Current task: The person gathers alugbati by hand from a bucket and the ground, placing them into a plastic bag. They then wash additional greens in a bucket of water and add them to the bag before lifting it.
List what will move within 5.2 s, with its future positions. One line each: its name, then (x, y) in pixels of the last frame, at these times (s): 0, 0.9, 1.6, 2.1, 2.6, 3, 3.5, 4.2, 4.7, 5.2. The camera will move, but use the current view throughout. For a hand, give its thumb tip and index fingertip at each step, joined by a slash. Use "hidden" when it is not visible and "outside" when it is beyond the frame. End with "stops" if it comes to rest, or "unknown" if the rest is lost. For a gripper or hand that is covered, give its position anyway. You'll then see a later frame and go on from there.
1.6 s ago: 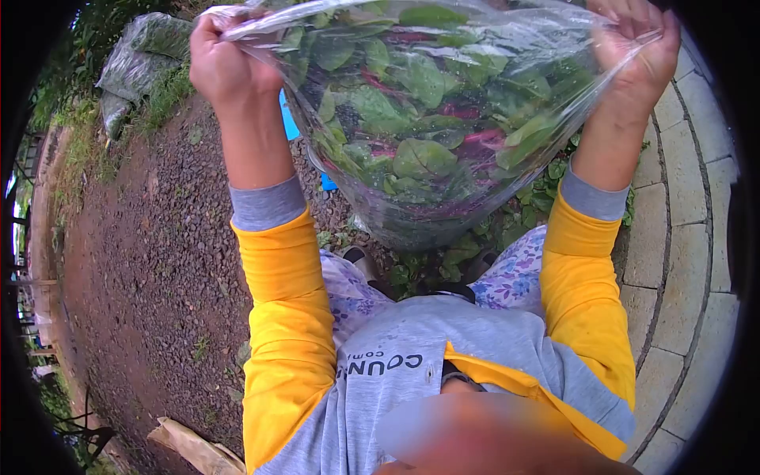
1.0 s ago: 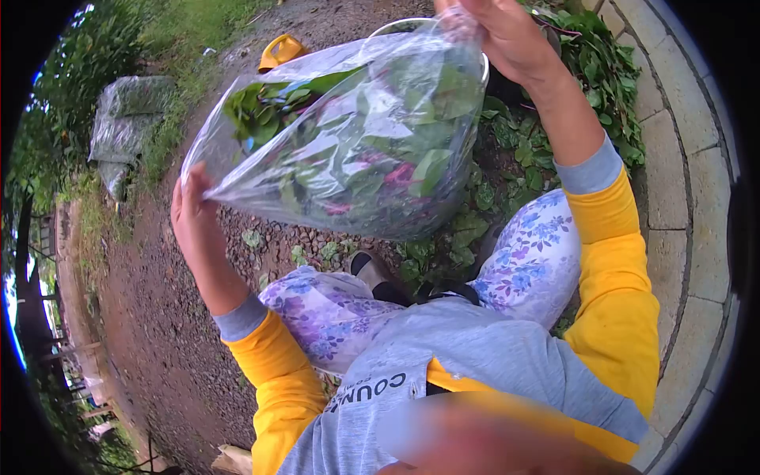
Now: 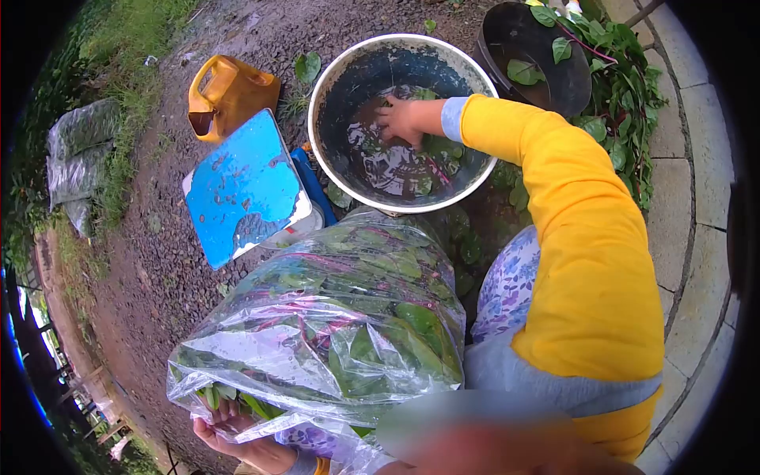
clear plastic bag of leafy greens: (332, 332) (319, 334) (337, 352) (353, 366) (338, 373) (329, 375) (318, 372) (321, 370) (325, 363) (331, 350)
bunch of red-stemmed alugbati: (422, 142) (411, 121) (300, 239) (198, 378) (275, 397) (246, 428) (207, 373) (255, 398) (262, 397) (155, 465)
right hand: (420, 150)/(386, 138) (428, 121)/(415, 111) unknown

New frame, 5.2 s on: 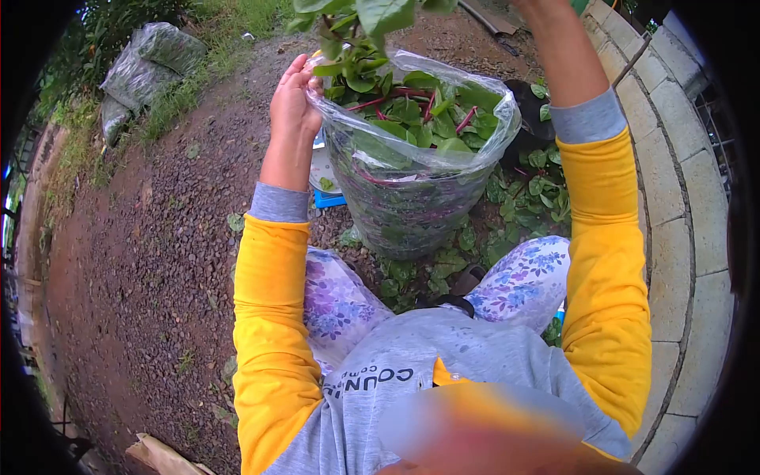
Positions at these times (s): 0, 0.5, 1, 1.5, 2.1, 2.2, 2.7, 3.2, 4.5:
clear plastic bag of leafy greens: (410, 160) (408, 152) (403, 150) (399, 162) (403, 166) (400, 163) (443, 146) (462, 154) (437, 157)
bunch of red-stemmed alugbati: (362, 21) (421, 155) (420, 152) (412, 165) (382, 111) (380, 128) hidden hidden hidden
left hand: (308, 72)/(302, 57) (299, 73)/(296, 56) (305, 74)/(300, 57) (291, 77)/(291, 64) (292, 66)/(303, 74) (289, 61)/(294, 71) (337, 32)/(352, 46) (362, 38)/(379, 55) (325, 62)/(325, 77)
right hand: outside (485, 124)/(479, 110) (448, 120)/(435, 108) (442, 149)/(429, 140) (374, 105)/(365, 91) (376, 124)/(357, 109) (432, 170)/(413, 157) (398, 165)/(391, 143) (447, 133)/(448, 128)

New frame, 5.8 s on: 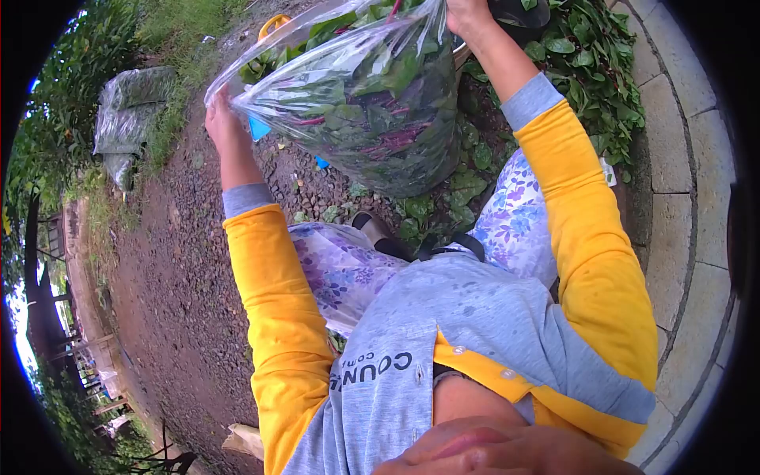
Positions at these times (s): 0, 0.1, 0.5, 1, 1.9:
clear plastic bag of leafy greens: (362, 101) (356, 97) (309, 105) (305, 93) (351, 83)
left hand: (219, 92)/(231, 87) (212, 86)/(225, 77) (137, 84)/(148, 88) (118, 77)/(136, 74) (187, 114)/(193, 102)

